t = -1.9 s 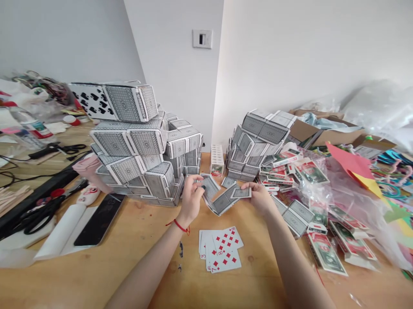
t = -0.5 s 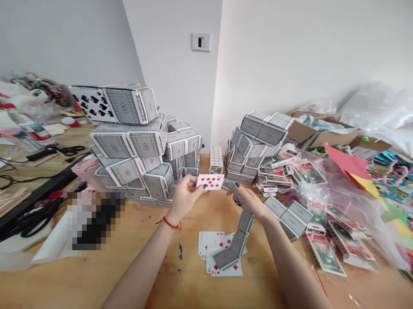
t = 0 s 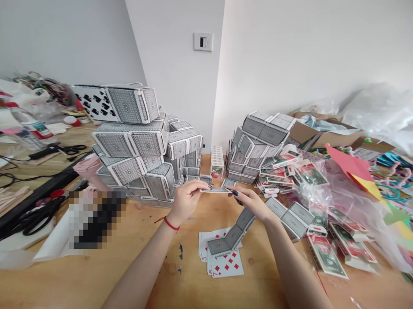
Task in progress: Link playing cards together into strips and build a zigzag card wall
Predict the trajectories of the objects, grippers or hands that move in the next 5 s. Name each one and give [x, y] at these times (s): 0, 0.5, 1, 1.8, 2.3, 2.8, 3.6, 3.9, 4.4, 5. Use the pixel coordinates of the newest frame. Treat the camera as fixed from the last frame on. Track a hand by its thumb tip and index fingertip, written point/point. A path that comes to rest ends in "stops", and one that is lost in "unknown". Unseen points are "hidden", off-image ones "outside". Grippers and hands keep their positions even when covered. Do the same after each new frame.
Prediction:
strip of linked grey-backed cards: [239, 230] [240, 230] [239, 232] [237, 230] [238, 229] [239, 231] [238, 234] [240, 233] [258, 249] [257, 249]
nine of diamonds card: [215, 191] [216, 192] [214, 196] [220, 199] [222, 196] [218, 194] [218, 197] [217, 194] [217, 195] hidden
left hand: [201, 189]/[210, 192] [201, 190]/[210, 192] [197, 192]/[210, 194] [208, 201]/[220, 199] [207, 197]/[218, 197] [207, 193]/[211, 195] [209, 197]/[215, 197] [207, 193]/[216, 191] [216, 193]/[222, 195] [222, 197]/[225, 198]
right hand: [235, 194]/[226, 189] [234, 199]/[225, 190] [233, 203]/[223, 194] [228, 207]/[221, 192] [229, 211]/[223, 191] [234, 197]/[228, 198] [229, 200]/[224, 200] [231, 199]/[228, 202] [229, 199]/[227, 204] [228, 201]/[224, 207]

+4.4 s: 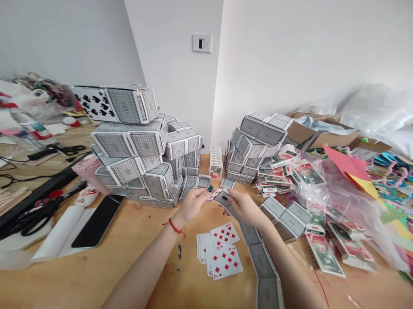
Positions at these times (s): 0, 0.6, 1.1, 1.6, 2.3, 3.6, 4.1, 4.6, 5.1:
strip of linked grey-backed cards: [256, 247] [254, 247] [254, 248] [259, 244] [270, 235] [264, 233] [263, 234] [263, 232] [253, 232]
folded grey card square: [227, 185] [227, 185] [227, 185] [227, 185] [227, 185] [230, 196] [231, 196] [234, 190] [230, 187]
left hand: [214, 192]/[221, 194] [220, 196]/[223, 198] [216, 195]/[216, 201] [217, 202]/[215, 210] [227, 198]/[232, 193] [222, 199]/[223, 198] [222, 198]/[225, 199] [227, 190]/[228, 193] [224, 184]/[225, 182]
right hand: [227, 198]/[225, 204] [226, 200]/[222, 206] [222, 207]/[218, 208] [225, 200]/[223, 205] [245, 191]/[241, 198] [245, 183]/[241, 189] [242, 184]/[241, 194] [244, 182]/[241, 192] [239, 183]/[237, 192]

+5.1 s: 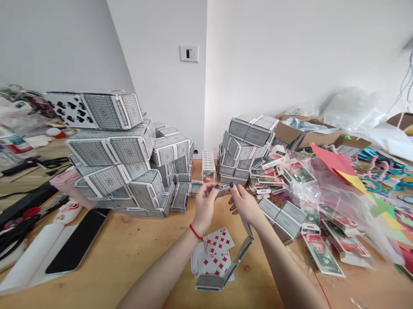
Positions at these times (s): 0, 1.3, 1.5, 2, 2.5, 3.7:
folded grey card square: [222, 191] [219, 190] [219, 192] [222, 192] [225, 192] [211, 194]
left hand: [216, 188]/[216, 187] [213, 190]/[218, 188] [213, 190]/[218, 191] [221, 192]/[225, 189] [222, 192]/[232, 192] [210, 185]/[221, 189]
right hand: [231, 186]/[231, 196] [227, 188]/[223, 207] [227, 189]/[220, 205] [228, 189]/[225, 211] [231, 187]/[223, 208] [225, 201]/[220, 208]

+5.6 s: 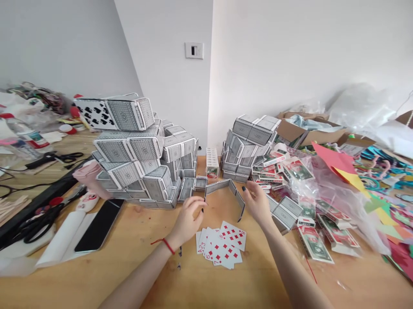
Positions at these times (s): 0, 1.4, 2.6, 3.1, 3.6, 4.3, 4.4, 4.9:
eight of diamonds card: [233, 235] [231, 197] [231, 195] [231, 199] [230, 201] [222, 202] [221, 202] [219, 204]
seven of diamonds card: [226, 254] [220, 211] [217, 204] [220, 208] [220, 217] [219, 210] [218, 210] [219, 215]
pile of face-up diamond cards: [210, 245] [223, 216] [219, 212] [214, 222] stops
left hand: [201, 212]/[209, 207] [221, 221]/[218, 205] [211, 207]/[213, 202] [214, 209]/[219, 206] [214, 210]/[215, 211] [212, 205]/[211, 201] [212, 206]/[211, 203] [216, 208]/[213, 214]

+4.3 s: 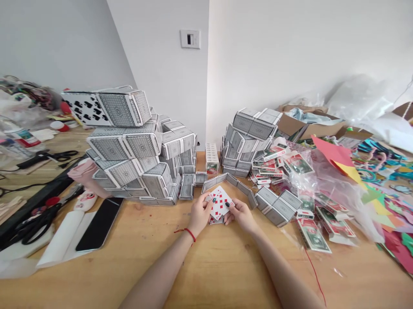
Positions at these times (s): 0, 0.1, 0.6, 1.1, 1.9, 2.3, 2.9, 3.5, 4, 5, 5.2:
left hand: [212, 201]/[211, 197] [213, 202]/[212, 199] [216, 204]/[214, 210] [217, 207]/[218, 202] [215, 204]/[215, 202] [215, 204]/[214, 208] [215, 205]/[214, 209] [215, 205]/[218, 205] [215, 204]/[217, 203] [218, 205]/[220, 200] [219, 205]/[219, 200]

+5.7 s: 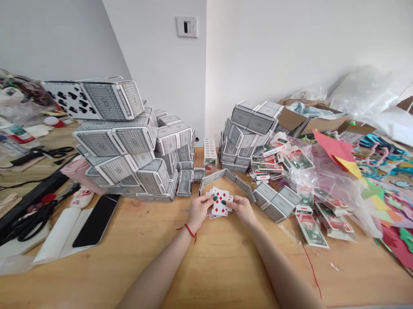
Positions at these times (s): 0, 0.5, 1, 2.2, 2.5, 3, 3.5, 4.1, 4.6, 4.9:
left hand: [216, 200]/[217, 198] [215, 200]/[216, 195] [214, 199]/[214, 203] [218, 204]/[219, 207] [216, 203]/[217, 206] [217, 206]/[218, 208] [215, 204]/[215, 206] [215, 203]/[215, 205] [214, 203]/[215, 204] [211, 200]/[211, 201]

